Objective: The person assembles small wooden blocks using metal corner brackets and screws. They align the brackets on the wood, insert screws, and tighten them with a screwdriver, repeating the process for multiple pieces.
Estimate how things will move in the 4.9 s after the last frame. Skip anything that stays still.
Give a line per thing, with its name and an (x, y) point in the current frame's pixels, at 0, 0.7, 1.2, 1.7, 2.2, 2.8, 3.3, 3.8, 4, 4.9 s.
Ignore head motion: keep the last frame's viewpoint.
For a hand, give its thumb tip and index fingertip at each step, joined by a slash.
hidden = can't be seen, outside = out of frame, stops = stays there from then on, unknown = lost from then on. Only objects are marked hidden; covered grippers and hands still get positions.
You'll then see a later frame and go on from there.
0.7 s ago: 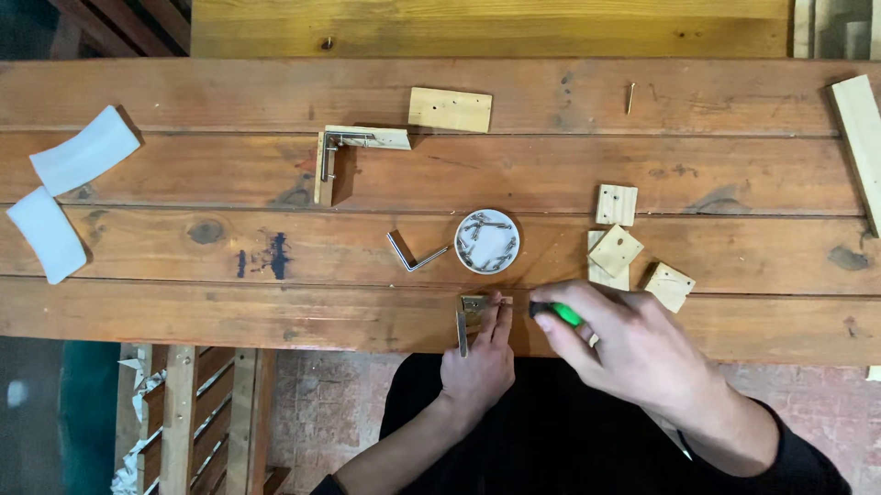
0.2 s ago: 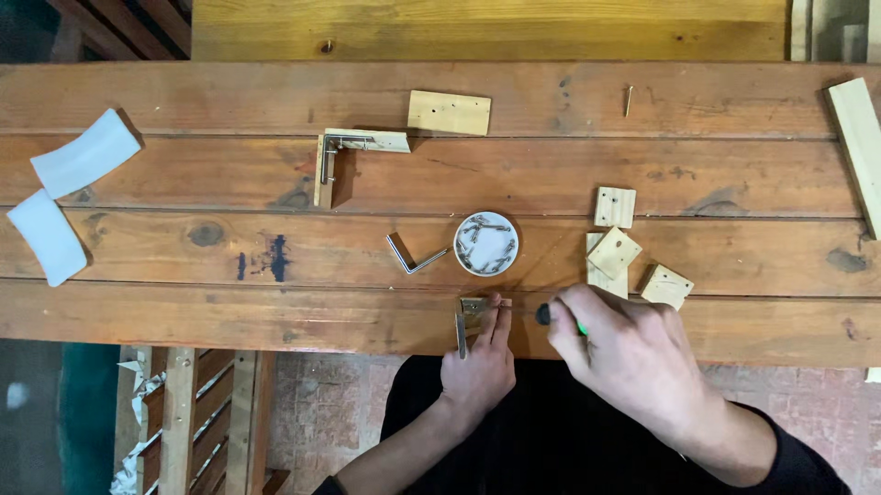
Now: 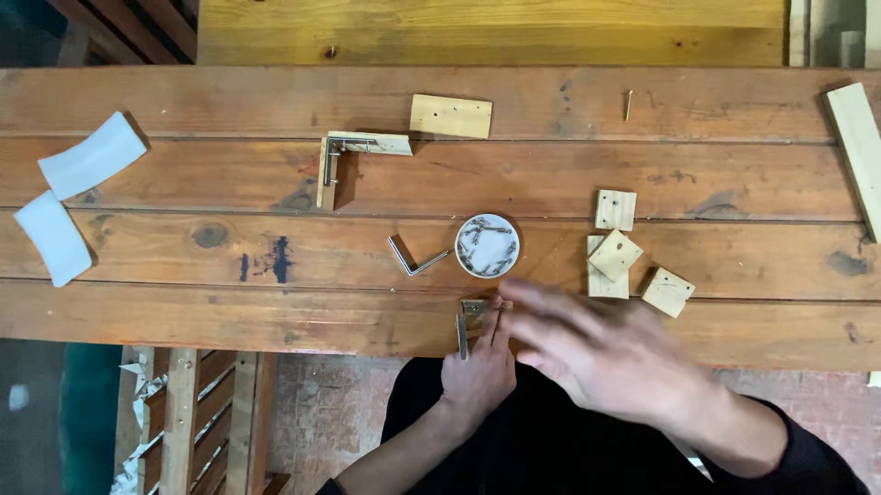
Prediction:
screwdriver with green and black handle: (546, 318) (548, 326) (532, 326) (534, 319) (549, 335) (539, 266) (544, 255) stops
left hand: (501, 346)/(507, 304) (503, 347)/(507, 303) (504, 350)/(505, 304) (507, 351)/(505, 304) (505, 348)/(505, 308) (497, 353)/(510, 319) (490, 354)/(491, 314) (456, 376)/(454, 376) (467, 350)/(445, 302) (477, 343)/(467, 303)
right hand: (526, 350)/(516, 308) (552, 339)/(545, 325) (523, 342)/(546, 322) (549, 338)/(549, 307) (539, 363)/(551, 325) (544, 336)/(531, 324) (508, 316)/(507, 304) (494, 332)/(503, 299) stops

